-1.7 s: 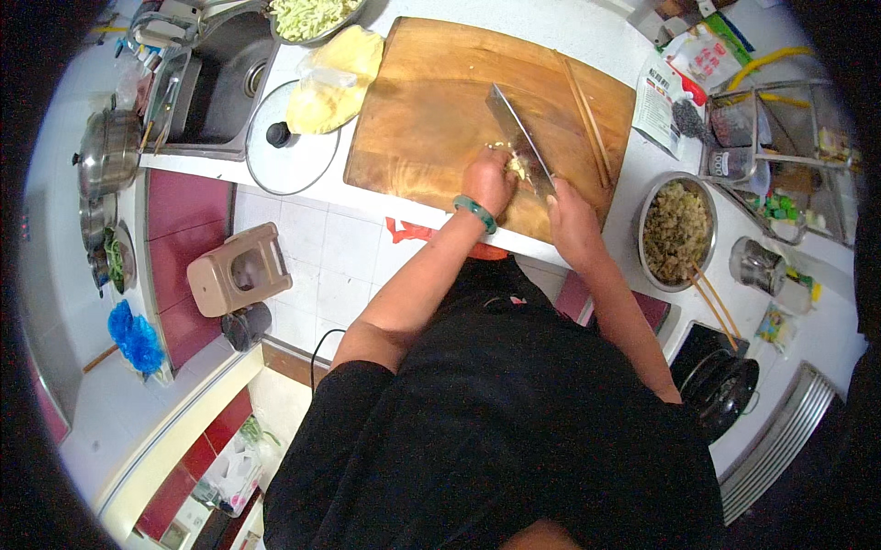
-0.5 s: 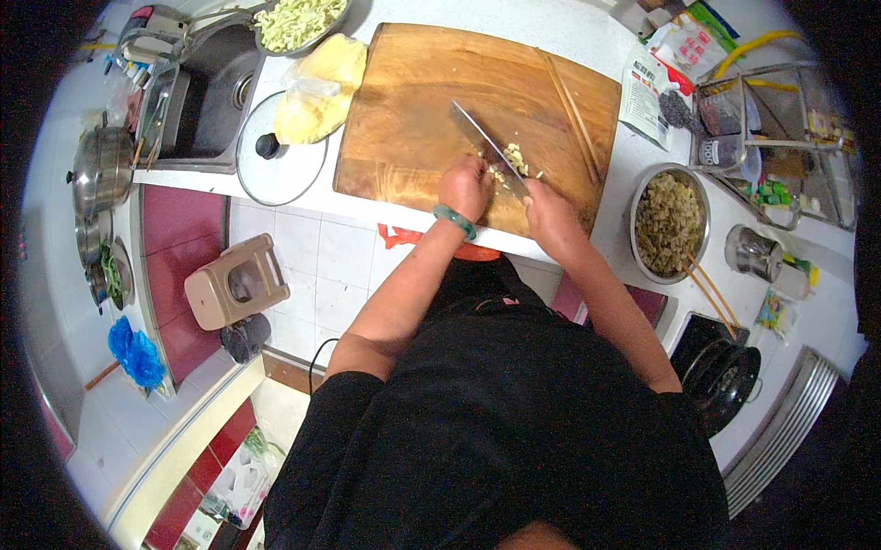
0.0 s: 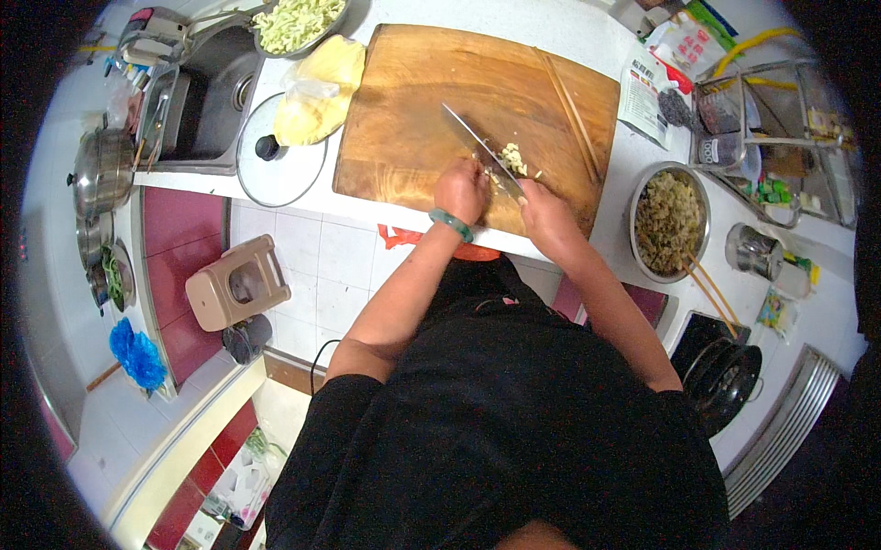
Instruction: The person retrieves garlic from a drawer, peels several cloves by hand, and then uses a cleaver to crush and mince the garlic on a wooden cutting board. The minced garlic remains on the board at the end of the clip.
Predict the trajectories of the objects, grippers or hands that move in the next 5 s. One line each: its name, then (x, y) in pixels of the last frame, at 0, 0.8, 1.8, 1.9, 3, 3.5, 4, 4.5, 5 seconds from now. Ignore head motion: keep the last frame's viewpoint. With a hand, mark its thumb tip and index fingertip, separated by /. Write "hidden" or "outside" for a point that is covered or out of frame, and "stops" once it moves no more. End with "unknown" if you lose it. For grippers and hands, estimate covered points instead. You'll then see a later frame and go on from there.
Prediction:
steel cleaver with wooden handle: (486, 151) (487, 151) (524, 133) (527, 133) (522, 131) (510, 134) (504, 137) (544, 123) (520, 130)
left hand: (484, 177)/(478, 170) (480, 187)/(477, 180) (498, 170)/(506, 154) (498, 169)/(507, 151) (514, 196)/(522, 182) (493, 195)/(498, 184) (512, 224)/(522, 212) (516, 206)/(527, 179) (498, 206)/(505, 191)
right hand: (526, 202)/(523, 185) (526, 202)/(523, 187) (548, 192)/(548, 176) (549, 192)/(549, 177) (550, 193)/(547, 176) (542, 190)/(540, 175) (536, 190)/(536, 174) (563, 179)/(564, 162) (544, 188)/(543, 174)

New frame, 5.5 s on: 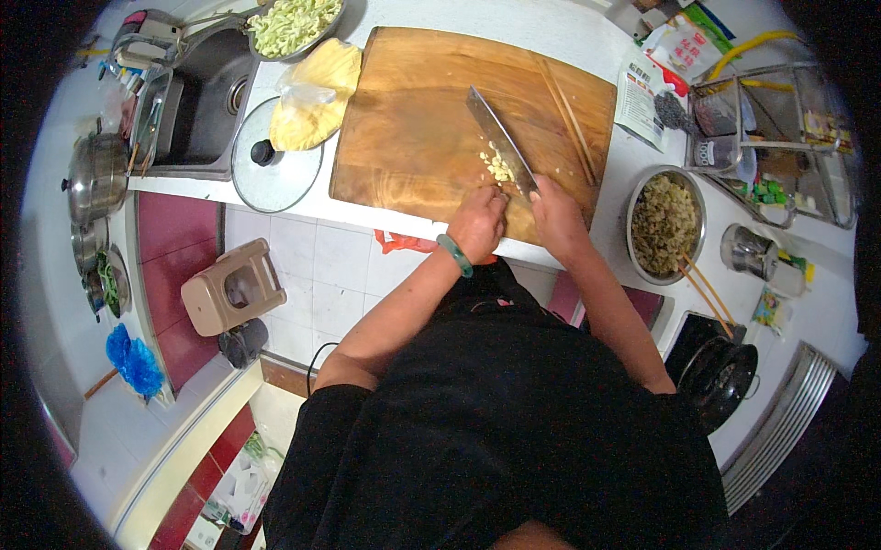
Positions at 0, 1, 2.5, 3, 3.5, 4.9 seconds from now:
steel cleaver with wooden handle: (502, 142) (492, 156) (528, 139) (526, 146) (503, 141) (515, 141)
left hand: (499, 217)/(506, 201) (486, 224)/(488, 211) (496, 201)/(506, 173) (467, 192)/(478, 166) (463, 198)/(471, 171) (469, 201)/(480, 177)
right hand: (534, 196)/(534, 179) (525, 208)/(524, 197) (556, 197)/(554, 180) (552, 204)/(551, 187) (534, 196)/(532, 179) (541, 196)/(540, 181)

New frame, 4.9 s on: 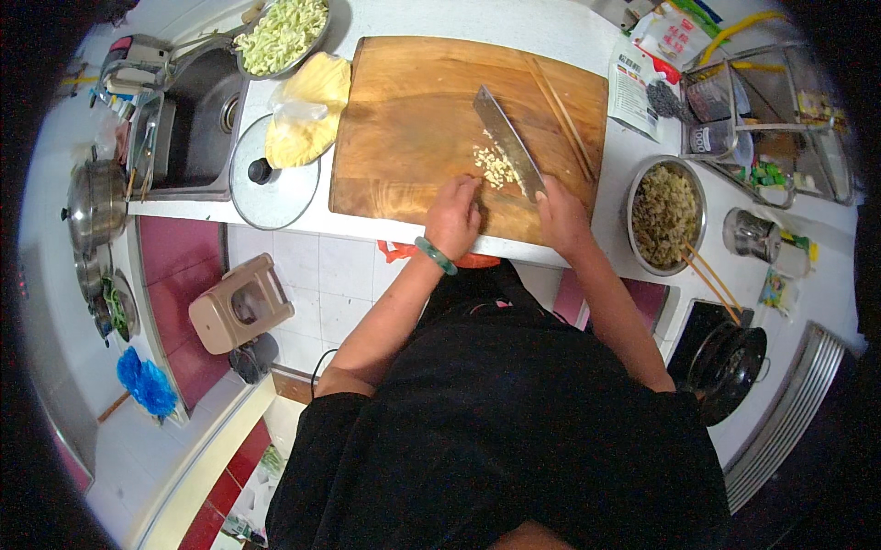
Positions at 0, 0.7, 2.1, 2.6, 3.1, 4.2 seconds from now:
steel cleaver with wooden handle: (511, 143) (525, 139) (509, 186) (527, 179) (544, 155) (547, 172)
pair of brown wooden chopsticks: (563, 117) (563, 117) (550, 120) (585, 155) stops
left hand: (470, 207)/(478, 181) (466, 207)/(474, 182) (507, 272)/(502, 266) (526, 277)/(521, 266) (496, 225)/(499, 212) (470, 151)/(480, 135)
right hand: (541, 197)/(539, 181) (550, 193)/(549, 177) (575, 156)/(584, 147) (570, 190)/(566, 190) (553, 216)/(548, 219) (566, 226)/(559, 224)

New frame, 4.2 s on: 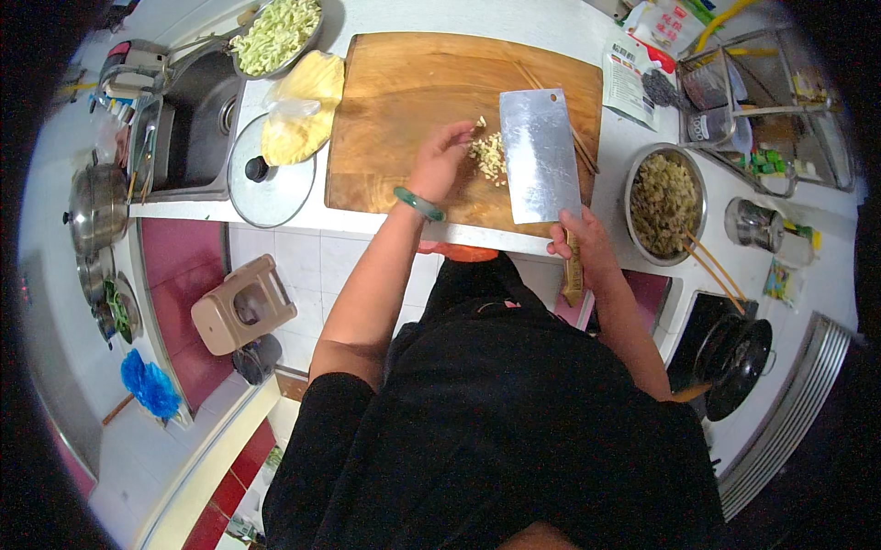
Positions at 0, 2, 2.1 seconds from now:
steel cleaver with wooden handle: (541, 161) (513, 151) (514, 149)
left hand: (463, 143)/(473, 127) (474, 153)/(474, 151) (470, 153)/(471, 150)
right hand: (562, 215)/(555, 214) (539, 212)/(538, 198) (540, 213)/(539, 199)

